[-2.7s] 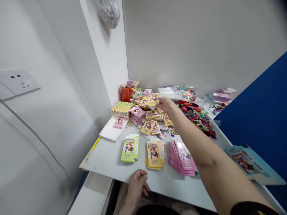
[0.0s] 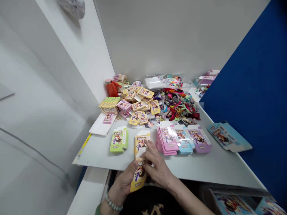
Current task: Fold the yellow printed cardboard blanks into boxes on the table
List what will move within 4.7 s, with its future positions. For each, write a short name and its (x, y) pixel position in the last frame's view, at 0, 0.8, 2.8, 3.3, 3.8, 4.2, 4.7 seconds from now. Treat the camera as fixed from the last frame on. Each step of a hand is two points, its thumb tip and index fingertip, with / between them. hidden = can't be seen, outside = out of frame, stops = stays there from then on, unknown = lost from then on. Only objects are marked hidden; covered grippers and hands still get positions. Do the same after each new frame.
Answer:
yellow printed cardboard box: (146, 93) (146, 93) (134, 90) (137, 89) stops
yellow printed cardboard box: (139, 176) (133, 173) (134, 170) (135, 171) (136, 164) (138, 169) (141, 175)
left hand: (139, 161)/(148, 158) (131, 161)/(135, 161) (132, 161)/(140, 159) (135, 158)/(139, 160) (128, 153)/(137, 151) (133, 156)/(137, 155) (140, 166)/(141, 159)

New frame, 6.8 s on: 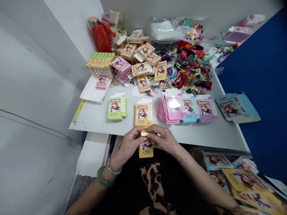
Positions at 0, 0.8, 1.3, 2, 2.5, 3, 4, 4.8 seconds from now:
yellow printed cardboard box: (146, 145) (147, 145) (146, 147) (146, 146) (145, 147) (145, 147) (144, 145) (142, 104)
left hand: (147, 138)/(145, 131) (147, 139)/(146, 129) (146, 140)/(146, 130) (147, 140)/(146, 129) (146, 141)/(145, 129) (147, 142)/(146, 130) (142, 134)/(141, 128) (130, 127)/(129, 128)
right hand: (148, 134)/(147, 135) (148, 130)/(149, 134) (151, 136)/(143, 134) (149, 133)/(143, 134) (151, 135)/(145, 140) (152, 137)/(144, 140) (152, 131)/(149, 128) (150, 97)/(145, 94)

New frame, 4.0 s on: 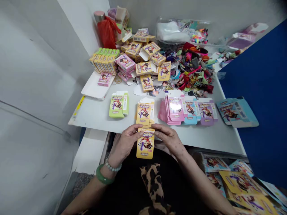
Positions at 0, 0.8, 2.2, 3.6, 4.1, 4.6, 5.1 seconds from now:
yellow printed cardboard box: (146, 143) (146, 102) (152, 27) stops
yellow printed cardboard box: (145, 112) (145, 112) (136, 126) (140, 134) (141, 146) (139, 142) (147, 147)
left hand: (144, 132)/(142, 126) (132, 125)/(131, 126) (135, 117)/(145, 118) (136, 129)/(132, 119) (141, 141)/(135, 137) (139, 137)/(137, 130) (148, 140)/(148, 131)
right hand: (154, 130)/(151, 126) (155, 95)/(150, 92) (143, 123)/(140, 118) (145, 128)/(144, 120) (143, 140)/(149, 137) (141, 134)/(144, 136) (148, 132)/(149, 135)

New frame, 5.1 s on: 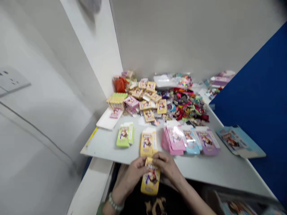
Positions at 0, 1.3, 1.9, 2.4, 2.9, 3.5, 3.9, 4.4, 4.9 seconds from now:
yellow printed cardboard box: (151, 176) (148, 176) (164, 104) stops
yellow printed cardboard box: (148, 142) (148, 142) (148, 142) (148, 141) (141, 151) (141, 167) (143, 159) (147, 165) (147, 175)
left hand: (153, 169)/(153, 161) (142, 155)/(142, 155) (139, 153)/(137, 149) (144, 152)/(143, 143) (140, 145)/(144, 145) (144, 157)/(152, 157) (142, 151)/(142, 148) (144, 158)/(141, 152) (146, 159)/(141, 160)
right hand: (152, 161)/(154, 165) (149, 158)/(148, 159) (149, 142)/(145, 141) (152, 149)/(152, 139) (150, 148)/(149, 142) (145, 160)/(148, 162) (146, 153)/(145, 153) (149, 158)/(150, 152) (148, 161)/(148, 149)

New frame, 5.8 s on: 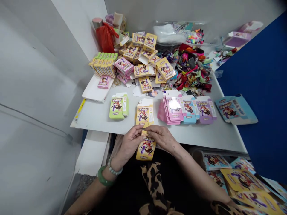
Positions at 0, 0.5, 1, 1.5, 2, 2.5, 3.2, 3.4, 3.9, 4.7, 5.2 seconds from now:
yellow printed cardboard box: (146, 146) (142, 147) (143, 138) (167, 78) stops
yellow printed cardboard box: (144, 113) (144, 113) (144, 113) (144, 113) (144, 112) (143, 120) (142, 142) (144, 145) (149, 141) (141, 139) (145, 133)
stack of pink cardboard blanks: (173, 108) (173, 108) (173, 108) (173, 108) (173, 108) (173, 108) (173, 108) (173, 108) (167, 105) (169, 108) (171, 109)
left hand: (146, 136)/(144, 127) (142, 133)/(139, 132) (131, 125)/(131, 123) (135, 128)/(133, 128) (139, 123)/(138, 116) (138, 120)/(138, 118) (137, 127)/(148, 125) (140, 133)/(147, 130) (138, 130)/(149, 130) (134, 125)/(143, 126) (143, 127)/(145, 126)
right hand: (148, 132)/(143, 134) (142, 134)/(136, 133) (143, 129)/(140, 119) (140, 108)/(138, 108) (145, 122)/(146, 112) (143, 121)/(143, 109) (143, 132)/(135, 126) (143, 132)/(142, 134) (164, 109)/(168, 103) (166, 103)/(170, 97) (145, 129)/(147, 116)

